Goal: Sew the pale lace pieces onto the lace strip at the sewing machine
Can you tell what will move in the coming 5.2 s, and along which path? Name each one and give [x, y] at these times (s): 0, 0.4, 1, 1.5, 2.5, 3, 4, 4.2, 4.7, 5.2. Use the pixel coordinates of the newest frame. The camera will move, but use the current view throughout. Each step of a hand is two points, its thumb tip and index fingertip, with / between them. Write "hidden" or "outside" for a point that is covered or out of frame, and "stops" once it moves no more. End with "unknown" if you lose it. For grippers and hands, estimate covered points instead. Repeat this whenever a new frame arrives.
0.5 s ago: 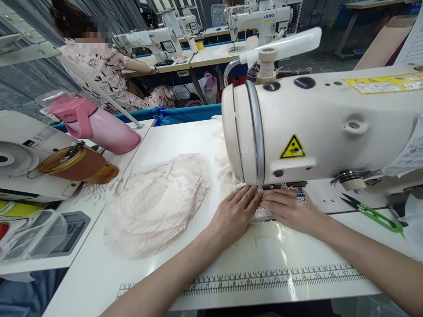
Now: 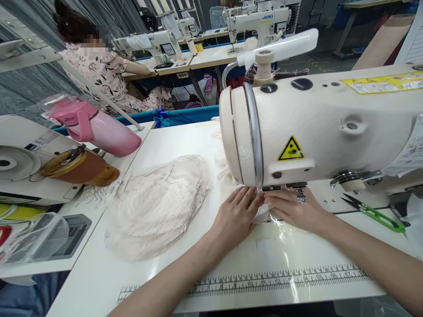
pale lace piece with lace strip: [262, 209] [263, 206] [255, 206] [255, 205] [257, 202] [259, 200] [251, 200] [249, 197] [249, 199] [252, 197]
left hand: [254, 213]/[265, 193] [254, 209]/[263, 194] [244, 205]/[255, 195] [245, 213]/[255, 194] [253, 212]/[256, 193] [254, 211]/[257, 191] [246, 205]/[256, 202] [251, 214]/[252, 213] [253, 217]/[250, 217] [252, 219]/[254, 220]
right hand: [274, 202]/[267, 200] [275, 200]/[267, 198] [268, 205]/[257, 205] [271, 204]/[259, 206] [270, 202]/[264, 199] [271, 199]/[263, 192] [262, 208]/[263, 208] [262, 215]/[258, 210] [264, 216]/[260, 220] [264, 221]/[257, 225]

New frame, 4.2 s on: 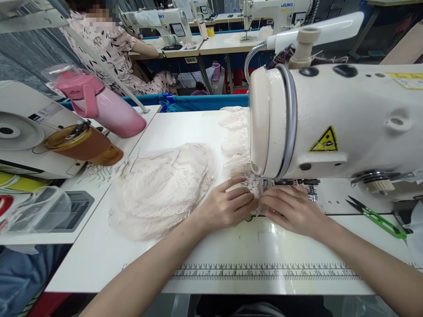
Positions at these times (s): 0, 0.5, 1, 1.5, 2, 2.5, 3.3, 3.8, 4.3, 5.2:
pale lace piece with lace strip: [255, 190] [255, 192] [258, 190] [260, 193] [262, 195] [265, 195] [262, 195] [260, 194] [261, 192] [264, 189]
left hand: [256, 206]/[257, 206] [258, 210]/[254, 209] [257, 212]/[258, 212] [254, 211]/[264, 191] [255, 210]/[266, 191] [261, 207]/[269, 190] [258, 203]/[262, 198] [255, 197]/[257, 197] [254, 196]/[260, 188] [256, 198]/[264, 188]
right hand: [267, 209]/[263, 204] [269, 210]/[264, 213] [268, 214]/[261, 218] [265, 214]/[261, 217] [272, 208]/[265, 212] [276, 200]/[273, 205] unknown

